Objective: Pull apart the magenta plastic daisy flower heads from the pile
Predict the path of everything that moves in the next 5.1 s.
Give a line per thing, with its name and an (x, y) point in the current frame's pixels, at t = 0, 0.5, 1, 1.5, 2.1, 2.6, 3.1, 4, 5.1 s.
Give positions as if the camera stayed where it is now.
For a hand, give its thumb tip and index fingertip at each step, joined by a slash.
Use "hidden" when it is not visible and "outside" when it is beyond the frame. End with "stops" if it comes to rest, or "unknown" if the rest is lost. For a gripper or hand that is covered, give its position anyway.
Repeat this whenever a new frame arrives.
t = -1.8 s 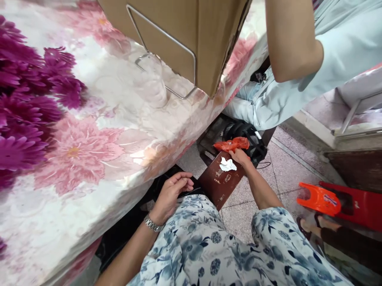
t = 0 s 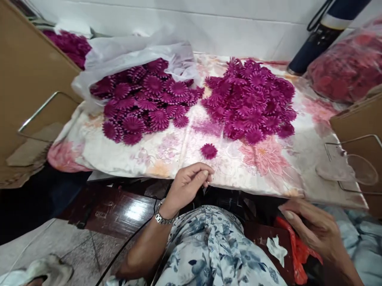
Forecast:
magenta plastic daisy head: (209, 151) (212, 150) (203, 151) (208, 158) (223, 165) (222, 167) (226, 173) (234, 163) (231, 159)
left hand: (211, 172)/(215, 176) (185, 158)/(190, 157) (195, 150)/(196, 154) (204, 156)/(202, 162) (222, 166)/(218, 172) (221, 163)/(213, 173) (225, 170)/(220, 179) (221, 167)/(215, 176) (222, 156)/(223, 151)
right hand: (283, 213)/(279, 214) (211, 151)/(206, 148) (198, 153)/(199, 146) (203, 161)/(203, 152) (227, 160)/(223, 162) (224, 170)/(222, 164) (229, 168)/(227, 171) (245, 158)/(244, 162) (237, 157)/(235, 161)

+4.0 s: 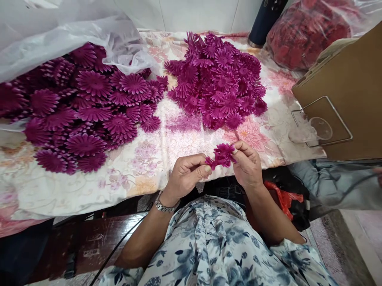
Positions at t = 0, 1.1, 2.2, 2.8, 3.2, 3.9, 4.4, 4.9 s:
magenta plastic daisy head: (223, 155) (217, 152) (211, 154) (220, 156) (252, 139) hidden hidden hidden
magenta plastic daisy head: hidden (198, 145) (196, 145) (196, 145) (196, 145) (196, 145) (197, 148) (203, 151)
left hand: (213, 166)/(208, 176) (210, 153)/(209, 148) (216, 159)/(215, 165) (217, 162)/(215, 170) (197, 156)/(195, 165) (180, 141)/(184, 138) (185, 146)/(188, 140) (199, 150)/(199, 146)
right hand: (233, 149)/(233, 152) (225, 150)/(224, 153) (218, 158)/(216, 160) (228, 152)/(225, 156) (259, 137)/(255, 142) (235, 76)/(241, 63) (202, 144)/(199, 147) (208, 150)/(206, 146)

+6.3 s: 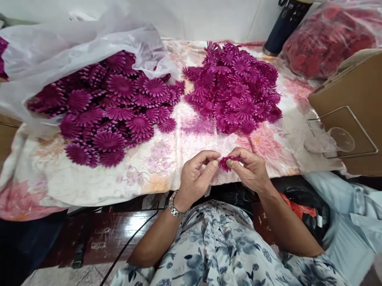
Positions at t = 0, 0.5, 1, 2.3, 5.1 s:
left hand: (218, 162)/(221, 158) (218, 165)/(221, 166) (177, 158)/(183, 157) (147, 135)/(165, 149) (187, 135)/(200, 123)
right hand: (226, 161)/(227, 164) (224, 164)/(221, 166) (248, 79)/(252, 53) (179, 173)/(170, 173) (184, 129)/(176, 110)

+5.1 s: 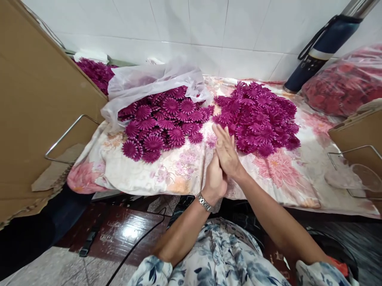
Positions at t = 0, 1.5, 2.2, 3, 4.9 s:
right hand: (216, 142)/(211, 128) (216, 154)/(215, 132) (354, 180)/(360, 169) (370, 186)/(372, 169) (211, 160)/(213, 142)

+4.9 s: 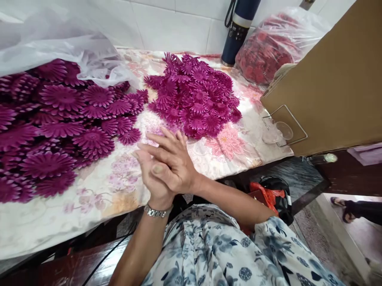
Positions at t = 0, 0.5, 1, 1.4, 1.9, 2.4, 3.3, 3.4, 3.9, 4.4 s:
stack of magenta plastic daisy heads: hidden hidden hidden (160, 162) (168, 156) (160, 162) (162, 166) (163, 169) (160, 168) (168, 168)
right hand: (144, 164)/(142, 139) (144, 169)/(140, 141) (128, 166)/(124, 127) (166, 144)/(162, 122) (173, 158)/(166, 153) (165, 167)/(165, 163) (168, 154)/(168, 148) (164, 169)/(166, 168) (192, 112)/(193, 99) (179, 144)/(181, 149)

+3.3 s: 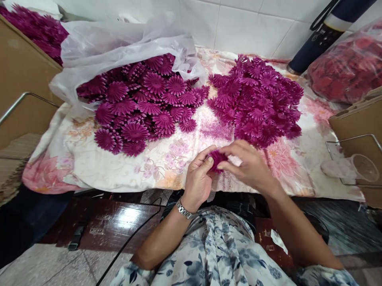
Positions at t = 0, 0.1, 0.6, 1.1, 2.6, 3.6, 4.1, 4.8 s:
left hand: (217, 158)/(216, 148) (219, 160)/(219, 149) (217, 157)/(216, 146) (224, 162)/(222, 150) (222, 162)/(219, 149) (217, 159)/(217, 148) stops
right hand: (226, 152)/(226, 146) (216, 163)/(218, 164) (261, 117)/(266, 105) (238, 145)/(237, 150) (226, 153)/(227, 156) (240, 141)/(245, 131) (251, 128)/(253, 126) (237, 140)/(237, 141)

